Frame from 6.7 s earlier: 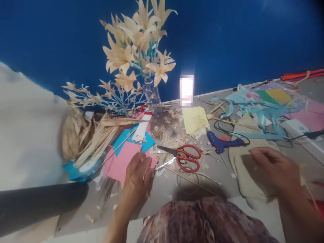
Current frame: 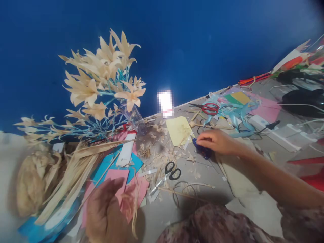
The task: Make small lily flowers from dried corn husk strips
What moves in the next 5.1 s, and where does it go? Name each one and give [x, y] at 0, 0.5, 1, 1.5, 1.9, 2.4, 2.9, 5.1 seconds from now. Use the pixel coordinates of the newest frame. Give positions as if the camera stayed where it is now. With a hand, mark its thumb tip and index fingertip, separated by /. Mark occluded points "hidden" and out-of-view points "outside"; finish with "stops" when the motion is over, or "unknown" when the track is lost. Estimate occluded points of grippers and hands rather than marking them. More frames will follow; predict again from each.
small corn husk lily flower: [191, 159] [195, 163] [195, 165] [181, 182] [184, 180] [141, 168] [135, 172] [123, 213]
left hand: [116, 194]/[113, 187] [133, 195]/[139, 194] [167, 186]/[169, 186] [184, 184]/[185, 189] [192, 184]/[188, 187] [149, 171]/[145, 173] [150, 176]/[146, 176] [138, 215]/[139, 213]
right hand: [199, 141]/[199, 144] [194, 164]/[199, 165] [194, 165]/[201, 169] [186, 185]/[189, 186] [178, 211]/[181, 204] [178, 170]/[179, 176] [168, 183]/[163, 165] unknown

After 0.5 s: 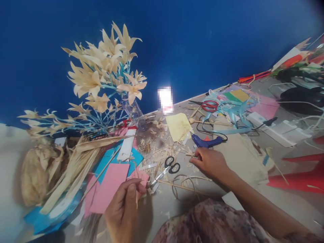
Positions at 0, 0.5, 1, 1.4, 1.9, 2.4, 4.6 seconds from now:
small corn husk lily flower: [193, 157] [193, 157] [179, 172] [182, 168] [141, 157] [136, 161] [125, 197]
left hand: [133, 184]/[140, 183] [166, 176]/[168, 176] [182, 174]/[183, 179] [189, 172]/[186, 176] [149, 160]/[145, 162] [150, 165]/[146, 165] [138, 199]/[139, 198]
right hand: [192, 158]/[197, 158] [192, 157]/[199, 161] [184, 176]/[186, 177] [176, 199]/[179, 192] [176, 162]/[177, 167] [167, 172]/[162, 156] unknown

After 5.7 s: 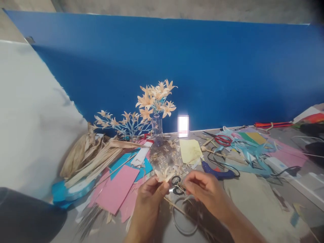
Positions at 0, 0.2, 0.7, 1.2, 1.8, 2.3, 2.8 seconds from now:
small corn husk lily flower: [165, 175] [170, 177] [152, 177] [169, 190] [173, 192] [180, 190] [228, 138]
left hand: [169, 182]/[169, 185] [174, 183]/[174, 186] [156, 181]/[155, 185] [168, 193]/[170, 194] [169, 190]/[174, 194] [175, 190]/[175, 184] unknown
right hand: [185, 182]/[187, 190] [179, 184]/[177, 176] [195, 173]/[194, 184] [185, 189]/[183, 192] [181, 194]/[181, 202] [185, 187]/[187, 195] [232, 140]/[233, 146]

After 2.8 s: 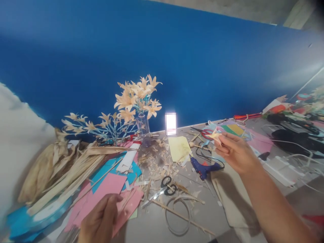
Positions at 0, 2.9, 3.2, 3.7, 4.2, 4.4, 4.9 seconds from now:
thin corn husk strip: [192, 198] [192, 198] [192, 198] [191, 189] [185, 185] [187, 189] [188, 189]
right hand: [218, 137]/[220, 143] [233, 216]/[228, 219] [211, 198]/[207, 192] [198, 185]/[197, 190] [193, 189]/[196, 199] [195, 191]/[201, 204] [199, 192]/[207, 204]

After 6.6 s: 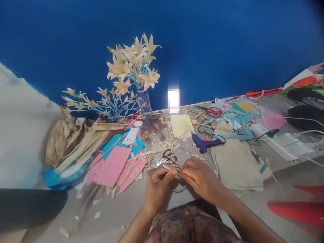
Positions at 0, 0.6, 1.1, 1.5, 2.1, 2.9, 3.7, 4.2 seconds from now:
thin corn husk strip: [177, 171] [187, 178] [190, 173] [192, 174] [187, 167] [189, 172] [188, 175] [189, 175]
left hand: [177, 170]/[180, 175] [183, 173]/[182, 180] [187, 177]/[185, 182] [191, 178]/[188, 176] [185, 174]/[186, 177] [189, 176]/[187, 180] stops
right hand: [180, 175]/[183, 181] [191, 175]/[198, 181] [196, 169]/[193, 171] [191, 173]/[189, 174] [192, 170]/[191, 170] [189, 174]/[190, 178] stops

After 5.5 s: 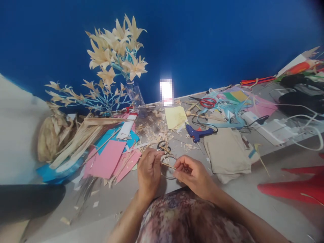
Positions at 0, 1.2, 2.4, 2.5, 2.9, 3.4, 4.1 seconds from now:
thin corn husk strip: [169, 165] [174, 164] [176, 162] [176, 164] [177, 162] [175, 166] [175, 164]
left hand: [160, 155]/[165, 156] [169, 166]/[173, 157] [170, 164]/[172, 166] [174, 166]/[174, 164] [177, 167]/[178, 163] [175, 168]/[176, 166] [174, 166]/[174, 170]
right hand: [175, 174]/[175, 170] [178, 166]/[176, 174] [183, 160]/[179, 165] [180, 163]/[178, 169] [178, 166]/[183, 177] [178, 170]/[179, 180] [179, 162]/[179, 168]

